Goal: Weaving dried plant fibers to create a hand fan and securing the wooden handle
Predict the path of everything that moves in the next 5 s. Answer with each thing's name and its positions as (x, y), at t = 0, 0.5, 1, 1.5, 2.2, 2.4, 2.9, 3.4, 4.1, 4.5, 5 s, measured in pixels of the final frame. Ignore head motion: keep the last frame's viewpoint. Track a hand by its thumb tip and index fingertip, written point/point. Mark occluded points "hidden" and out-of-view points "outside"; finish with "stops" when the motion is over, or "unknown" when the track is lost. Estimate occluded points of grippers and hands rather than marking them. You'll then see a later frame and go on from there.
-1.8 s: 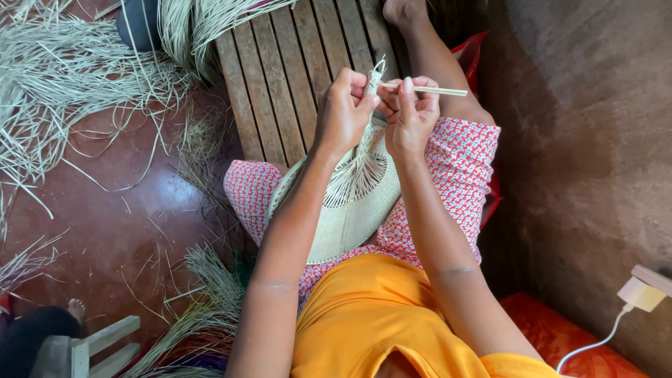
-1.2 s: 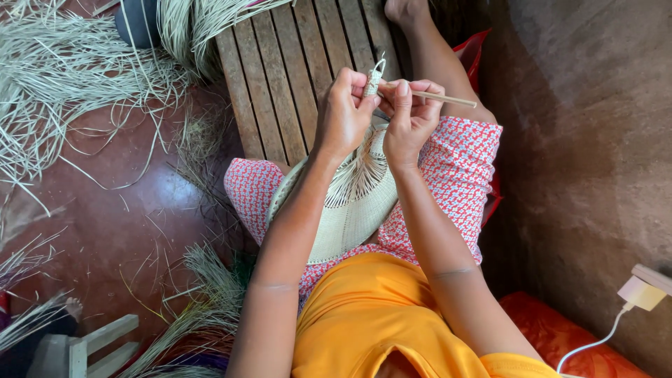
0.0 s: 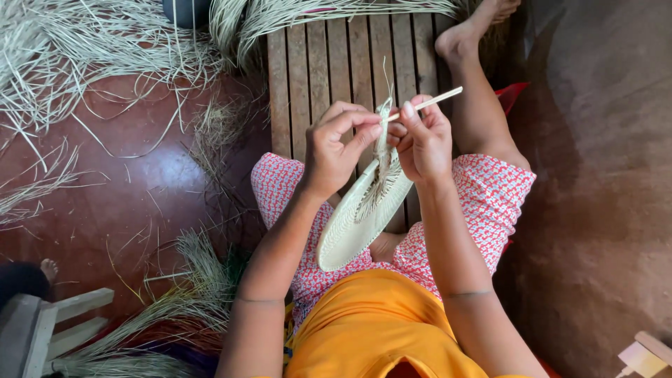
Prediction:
round woven palm-fiber hand fan: (364, 208) (364, 219) (363, 221) (362, 223) (362, 222) (361, 222) (361, 222) (360, 224) (360, 222) (359, 220) (374, 219)
thin wooden stick tool: (422, 105) (417, 126) (407, 128) (401, 129) (395, 129) (394, 131) (394, 131) (395, 133) (398, 137) (398, 130) (418, 127)
left hand: (381, 126)/(380, 117) (364, 147)/(362, 142) (355, 155)/(351, 155) (356, 162)/(355, 157) (347, 161)/(343, 159) (348, 162)/(345, 160) (342, 160)/(341, 162) (347, 161)/(340, 161) (348, 162)/(340, 160) (341, 156)/(344, 134) (380, 152)/(384, 132)
right hand: (405, 104)/(411, 102) (396, 128)/(403, 125) (384, 134)/(390, 131) (381, 135)/(387, 131) (376, 136)/(382, 135) (375, 136)/(381, 135) (374, 137)/(378, 136) (378, 139)/(383, 138) (378, 147)/(384, 142) (380, 140)/(378, 137) (384, 150)/(390, 148)

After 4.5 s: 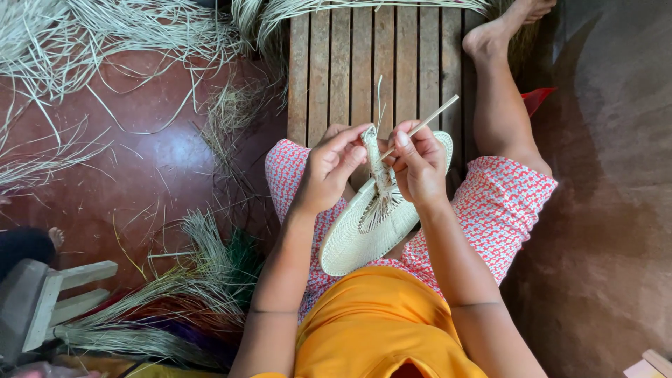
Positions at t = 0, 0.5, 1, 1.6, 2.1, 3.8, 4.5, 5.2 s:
round woven palm-fiber hand fan: (373, 213) (388, 213) (383, 193) (346, 173) (361, 158) (365, 147) (371, 179) (254, 143)
thin wooden stick tool: (420, 126) (443, 123) (472, 94) (455, 118) hidden (519, 95) stops
left hand: (362, 147)/(367, 125) (402, 146)/(408, 126) (387, 141)/(378, 117) (286, 131)/(274, 128) (309, 122)/(263, 122) (327, 103)/(322, 116) (336, 96)/(331, 118) (335, 94)/(334, 112)
right hand: (401, 134)/(399, 131) (405, 145)/(412, 143) (442, 107)/(445, 107) (457, 124)/(452, 132) (498, 90)/(502, 98) (520, 103)/(521, 115) stops

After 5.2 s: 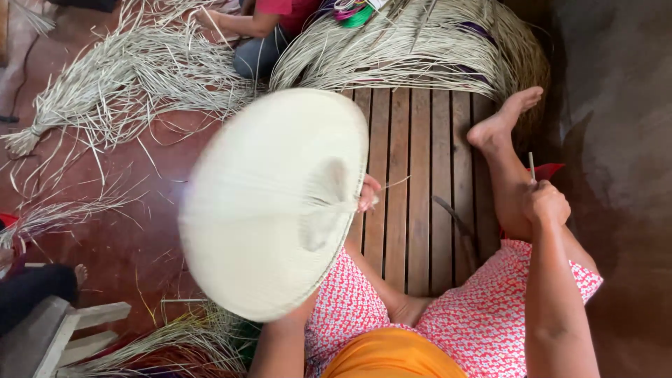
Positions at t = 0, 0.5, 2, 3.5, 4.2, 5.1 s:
round woven palm-fiber hand fan: (278, 205) (390, 210) (414, 223) (379, 180) stops
thin wooden stick tool: (532, 170) (532, 170) (530, 170) (532, 164) (524, 161) (560, 155)
left hand: (357, 168)/(355, 183) (348, 160)/(344, 177) (357, 169)/(351, 186) (321, 203)/(312, 206) (329, 215)/(312, 210) (323, 200)/(308, 202)
right hand: (534, 179)/(536, 192) (534, 181)/(536, 192) (531, 180)/(533, 192) (533, 178)/(535, 190) (530, 174)/(533, 186) (547, 169)/(552, 170)

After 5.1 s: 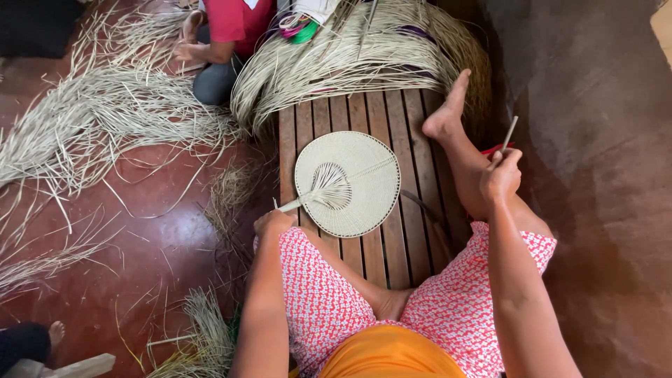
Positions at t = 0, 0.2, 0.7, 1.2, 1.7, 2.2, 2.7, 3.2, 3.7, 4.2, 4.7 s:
thin wooden stick tool: (507, 139) (526, 147) (523, 149) (519, 151) (520, 139) (514, 136) (514, 143) (519, 161) (481, 172) (485, 173) (476, 172)
right hand: (499, 153)/(503, 153) (508, 152)/(513, 151) (496, 159)/(496, 156) (494, 151)/(503, 155) (496, 148)/(504, 150) (512, 147)/(506, 149) (505, 150)/(511, 151) (511, 147)/(490, 151) (482, 162)/(488, 162) (483, 155)/(490, 165) (475, 105)/(477, 112)

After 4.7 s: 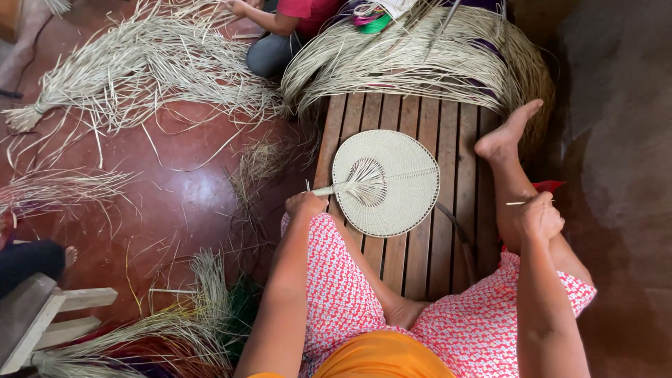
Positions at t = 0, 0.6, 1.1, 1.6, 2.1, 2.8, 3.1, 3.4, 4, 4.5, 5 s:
thin wooden stick tool: (519, 204) (519, 207) (524, 207) (531, 206) (530, 207) (527, 208) (525, 206) (524, 206) (541, 197) (515, 225) (553, 221)
left hand: (327, 200)/(312, 200) (322, 191)/(313, 187) (21, 258)/outside outside/(15, 331) outside/(5, 271) (125, 175)/(60, 183) (314, 186)/(304, 177) (325, 201)/(319, 198) (328, 200)/(322, 197) (326, 199)/(319, 198) (332, 204)/(318, 207)
right hand: (537, 136)/(534, 143) (526, 193)/(532, 202) (529, 192)/(539, 202) (535, 191)/(545, 202) (534, 192)/(543, 203) (530, 192)/(541, 202) (528, 191)/(539, 201) (526, 190)/(536, 200) (543, 179)/(547, 193) (511, 184)/(518, 194) (550, 219)/(563, 230)

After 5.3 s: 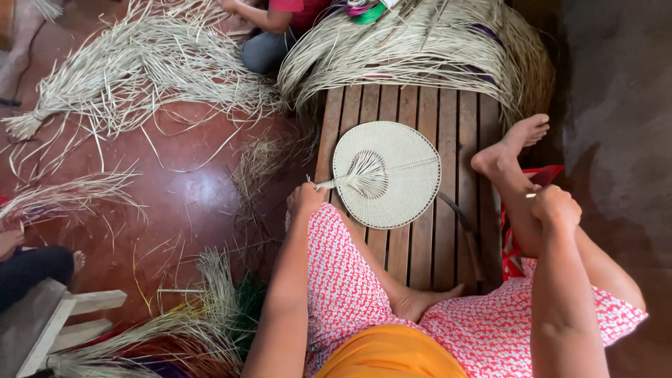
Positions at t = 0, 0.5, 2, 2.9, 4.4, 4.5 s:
thin wooden stick tool: (532, 195) (528, 185) (526, 177) stops
right hand: (536, 185)/(551, 195) (532, 180)/(545, 186) (525, 176)/(546, 176) (527, 166)/(545, 175) stops

